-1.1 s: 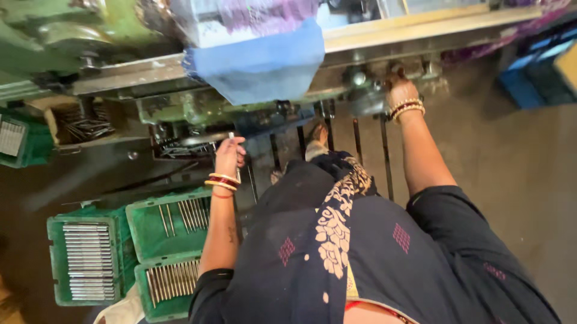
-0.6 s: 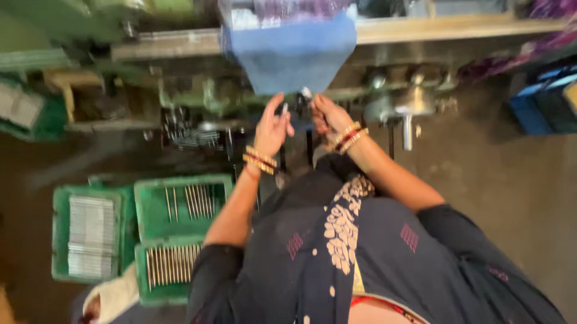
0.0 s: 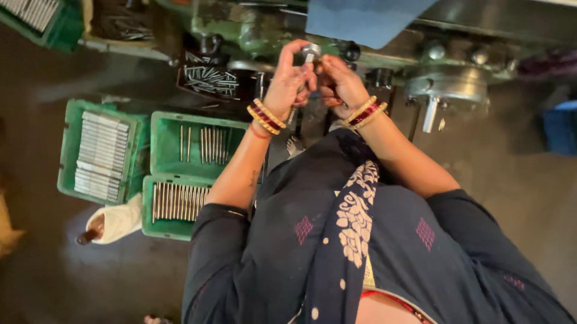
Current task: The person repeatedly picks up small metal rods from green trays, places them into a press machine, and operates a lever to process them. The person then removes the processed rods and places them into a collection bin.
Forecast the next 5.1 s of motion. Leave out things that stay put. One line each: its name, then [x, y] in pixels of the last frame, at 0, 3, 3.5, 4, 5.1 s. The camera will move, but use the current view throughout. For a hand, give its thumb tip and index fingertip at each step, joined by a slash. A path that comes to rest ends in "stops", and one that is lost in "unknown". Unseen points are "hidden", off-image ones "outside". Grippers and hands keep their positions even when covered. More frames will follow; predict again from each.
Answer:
right hand: [329, 57]/[327, 68] outside outside outside [354, 86]/[353, 88]

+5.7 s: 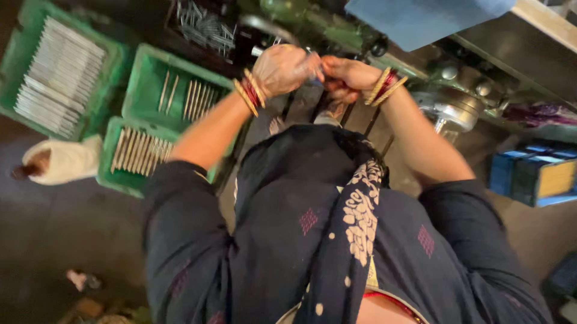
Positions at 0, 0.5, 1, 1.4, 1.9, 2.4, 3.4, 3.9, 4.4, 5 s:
small steel rod: [270, 54] [234, 116] hidden hidden hidden hidden hidden hidden hidden hidden
small steel rod: hidden hidden hidden [206, 169] [192, 55] [349, 66] [317, 85] [315, 71] [311, 48] [217, 74]
metal ring clamp with screw: [313, 67] [376, 59] [425, 53] [401, 47] [355, 45] [363, 48] [333, 51] hidden hidden [217, 73]
left hand: [313, 69]/[318, 56] [315, 67]/[299, 60] [165, 150]/[157, 145] [210, 170]/[202, 178] [164, 40]/[184, 46] [358, 60]/[361, 36] [333, 49]/[332, 44] [351, 76]/[353, 61] [361, 92]/[354, 85] [238, 63]/[225, 81]
right hand: [322, 62]/[322, 76] [365, 34]/[372, 23] [436, 64]/[433, 63] [415, 53]/[409, 60] [368, 51]/[365, 57] [368, 61]/[360, 70] [353, 58]/[356, 55] [345, 66]/[342, 88] [335, 82]/[338, 111] [389, 110]/[388, 109]

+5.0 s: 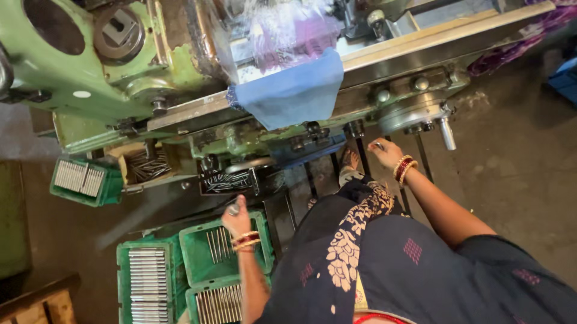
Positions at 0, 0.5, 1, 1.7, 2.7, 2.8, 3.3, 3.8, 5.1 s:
small steel rod: [233, 211] [247, 193] [246, 193] [286, 153] outside outside hidden hidden hidden
metal ring clamp with screw: [233, 210] [247, 192] [246, 192] [287, 152] outside outside hidden hidden hidden
left hand: [241, 194]/[241, 211] [257, 179]/[254, 196] [256, 181]/[255, 192] [301, 139]/[289, 152] outside outside unknown
right hand: [367, 144]/[368, 143] [381, 156]/[382, 153] [352, 140]/[355, 139] [316, 128]/[313, 129] outside outside outside outside outside

